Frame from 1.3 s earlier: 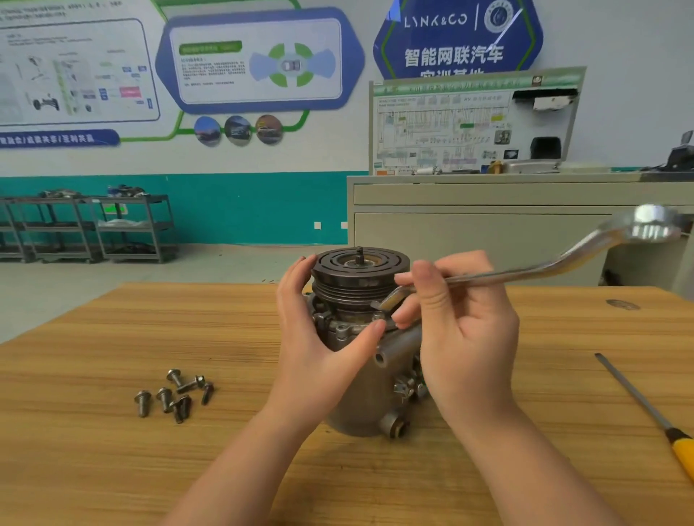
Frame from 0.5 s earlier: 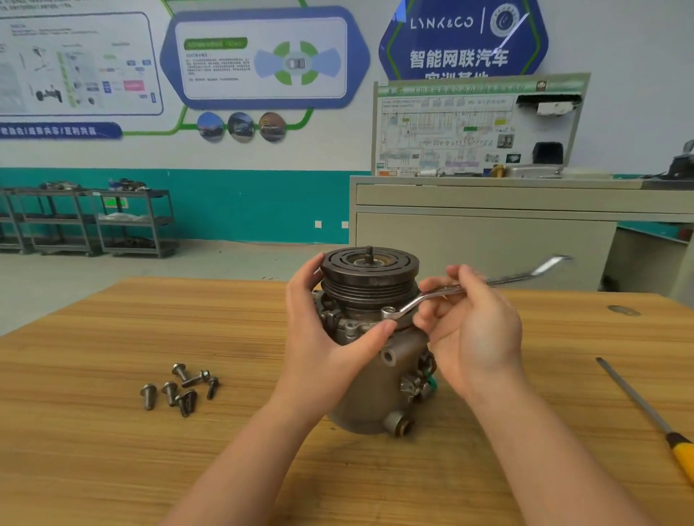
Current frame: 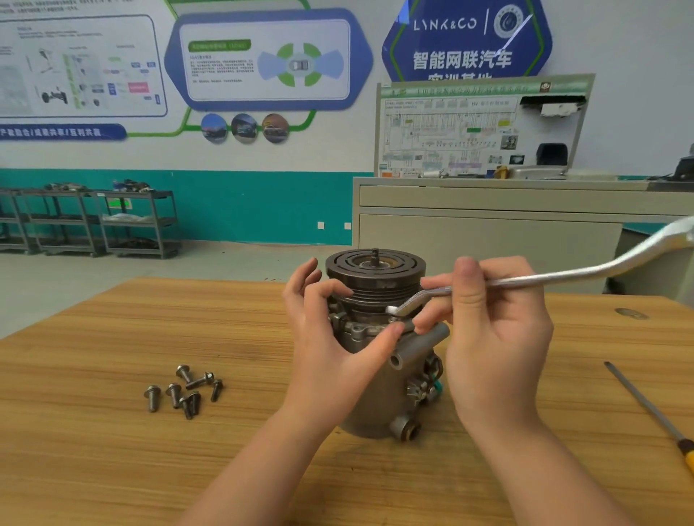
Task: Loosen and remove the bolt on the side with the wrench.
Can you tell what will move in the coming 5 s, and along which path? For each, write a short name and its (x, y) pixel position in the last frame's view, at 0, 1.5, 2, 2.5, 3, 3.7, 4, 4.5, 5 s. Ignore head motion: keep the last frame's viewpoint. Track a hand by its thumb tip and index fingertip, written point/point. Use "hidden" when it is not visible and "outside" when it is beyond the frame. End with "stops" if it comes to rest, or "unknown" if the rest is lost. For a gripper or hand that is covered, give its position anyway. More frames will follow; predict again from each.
silver offset ring wrench: (531, 280) (417, 382) (537, 276) (531, 306) (526, 302) (505, 296) (501, 283) (524, 306) (515, 273)
left hand: (401, 333)/(355, 294) (402, 329)/(336, 260) (401, 337)/(337, 263) (402, 332)/(335, 260) (402, 331)/(365, 314) (406, 324)/(400, 318) (405, 326)/(399, 323) stops
right hand: (474, 254)/(458, 276) (380, 322)/(385, 318) (513, 248)/(496, 260) (444, 286)/(440, 287) (491, 277)/(475, 287) (475, 277)/(469, 276) (485, 259)/(461, 267) (499, 274)/(479, 279) (481, 248)/(475, 266)

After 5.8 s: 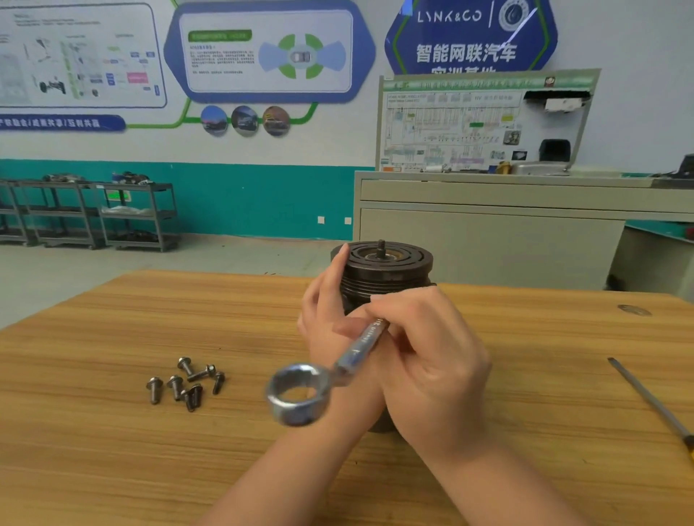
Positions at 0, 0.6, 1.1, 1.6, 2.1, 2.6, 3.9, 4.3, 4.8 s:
silver offset ring wrench: (356, 354) (486, 267) (549, 259) (426, 323) (527, 290) (511, 257) (492, 292) (519, 295) (516, 299)
metal compressor with pulley: (382, 304) (381, 337) stops
left hand: (399, 290)/(375, 243) (412, 318)/(406, 314) (420, 316)/(403, 320) (411, 307)/(403, 255) (412, 323)/(413, 315) (417, 316)/(401, 321) (414, 314)/(409, 311) (414, 307)/(387, 312) (421, 311)/(390, 314)
right hand: (371, 302)/(369, 308) (477, 246)/(451, 260) (497, 237)/(480, 256) (384, 290)/(389, 300) (506, 264)/(484, 267) (472, 239)/(448, 250) (494, 278)/(487, 281) (517, 279)/(505, 281) (510, 284)/(505, 283)

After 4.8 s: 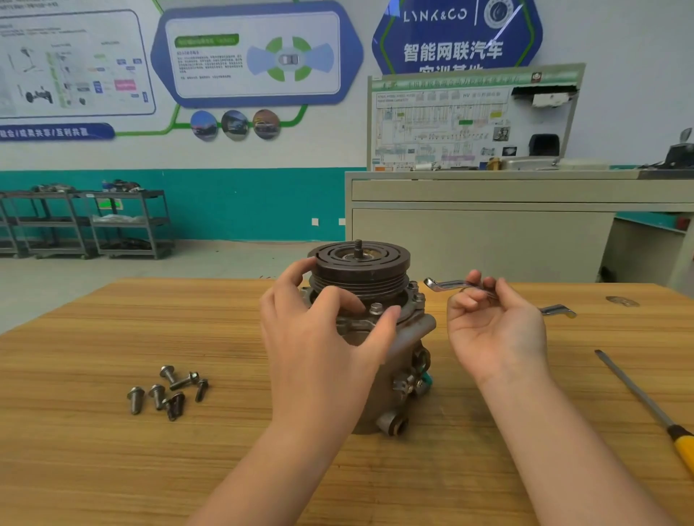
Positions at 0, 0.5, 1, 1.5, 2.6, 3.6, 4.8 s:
silver offset ring wrench: (497, 294) (496, 293) (501, 294) (510, 295) (489, 278) (515, 304) (516, 317)
small dark bolt: (376, 310) (377, 309) (267, 285) hidden (226, 388) stops
small hex bolt: hidden hidden hidden hidden (416, 292) (381, 308) (382, 306)
left hand: (396, 310)/(366, 314) (401, 316)/(374, 316) (281, 275)/(277, 289) (241, 341)/(215, 364) (388, 329)/(337, 272) (414, 343)/(306, 264) (389, 329)/(394, 291)
right hand: (490, 280)/(484, 279) (487, 282)/(484, 280) (490, 276)/(485, 279) (495, 275)/(486, 280) (466, 268)/(463, 260) (444, 260)/(454, 283) (469, 263)/(442, 295)

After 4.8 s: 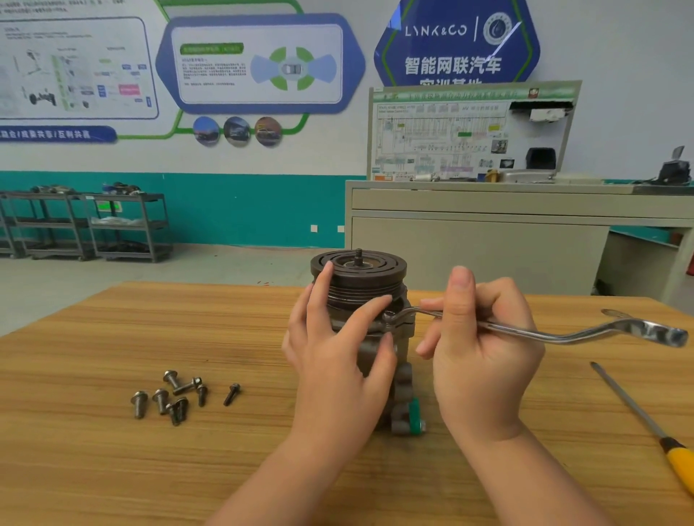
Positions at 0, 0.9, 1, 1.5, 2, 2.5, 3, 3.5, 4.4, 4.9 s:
silver offset ring wrench: (515, 331) (518, 352) (494, 311) (428, 284) (516, 290) (520, 321) (506, 290) (549, 290) (517, 317) (399, 341)
metal compressor with pulley: (362, 345) (363, 344) (364, 345) (360, 344) (360, 343) (360, 343) (347, 341) (351, 340) (372, 344) (364, 337)
small hex bolt: (388, 318) (388, 322) (390, 321) (388, 320) (388, 321) (388, 318) (331, 320) (331, 320) (394, 315) (396, 317)
left hand: (392, 339)/(397, 302) (411, 347)/(403, 317) (410, 347)/(402, 317) (408, 346)/(400, 316) (407, 346)/(399, 311) (414, 352)/(310, 277) (353, 353)/(282, 260) (367, 362)/(307, 281) (416, 361)/(323, 296) (404, 350)/(333, 279)
right hand: (471, 279)/(444, 308) (456, 291)/(460, 297) (463, 278)/(459, 300) (440, 270)/(414, 277) (478, 263)/(451, 291) (505, 278)/(446, 308) (496, 261)/(480, 271) (516, 260)/(523, 262) (460, 284)/(477, 274) (369, 305)/(379, 298)

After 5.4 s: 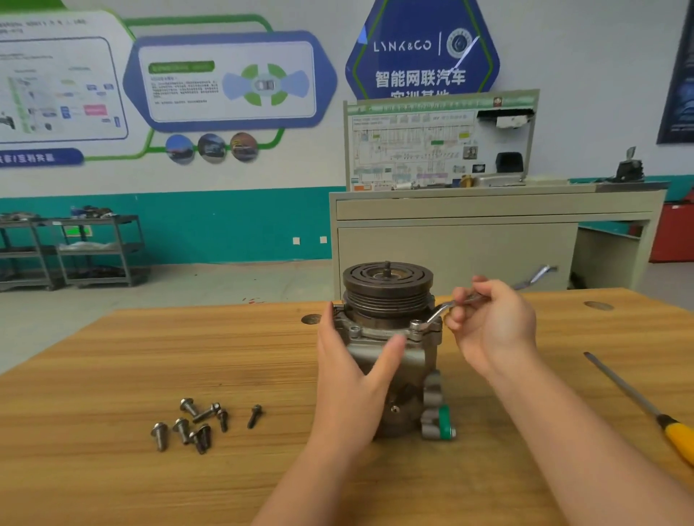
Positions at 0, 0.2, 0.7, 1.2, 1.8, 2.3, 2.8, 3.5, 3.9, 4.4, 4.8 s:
silver offset ring wrench: (486, 295) (533, 273) (545, 334) (495, 343) (495, 308) (554, 287) (512, 362) (575, 274) (538, 303) (559, 323) (550, 281)
left hand: (407, 341)/(333, 293) (374, 325)/(333, 293) (359, 321)/(323, 297) (344, 325)/(323, 305) (376, 328)/(321, 297) (428, 365)/(333, 291) (403, 338)/(341, 291) stops
right hand: (475, 286)/(477, 281) (511, 247)/(499, 262) (491, 299)/(482, 305) (439, 312)/(432, 319) (491, 298)/(492, 296) (523, 264)/(511, 277) (443, 326)/(431, 323) (545, 259)/(546, 266) (475, 299)/(469, 298) (537, 296)/(497, 305) (528, 261)/(501, 276)

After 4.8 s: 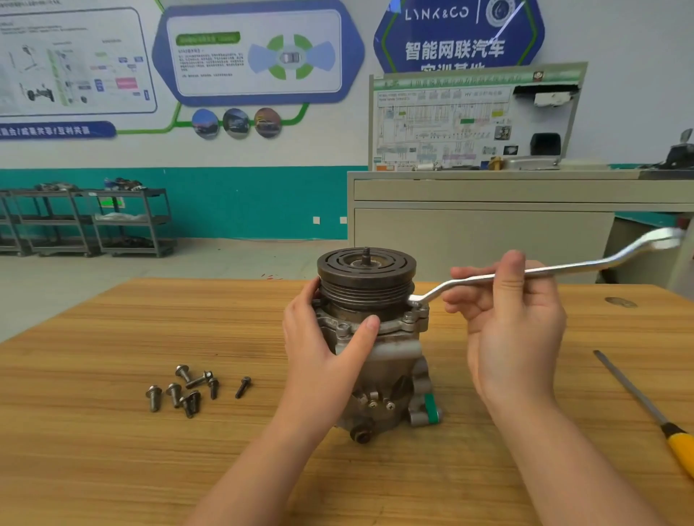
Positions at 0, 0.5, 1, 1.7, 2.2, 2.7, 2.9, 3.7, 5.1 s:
silver offset ring wrench: (542, 271) (472, 334) (503, 294) (529, 304) (506, 341) (538, 272) (542, 278) (527, 305) (520, 302)
right hand: (520, 248)/(491, 264) (419, 301)/(409, 302) (502, 274)/(477, 283) (456, 282)/(432, 288) (458, 298)/(423, 301) (536, 246)/(506, 258) (507, 251)/(497, 270) (510, 281)/(492, 289) (489, 286)/(492, 284)

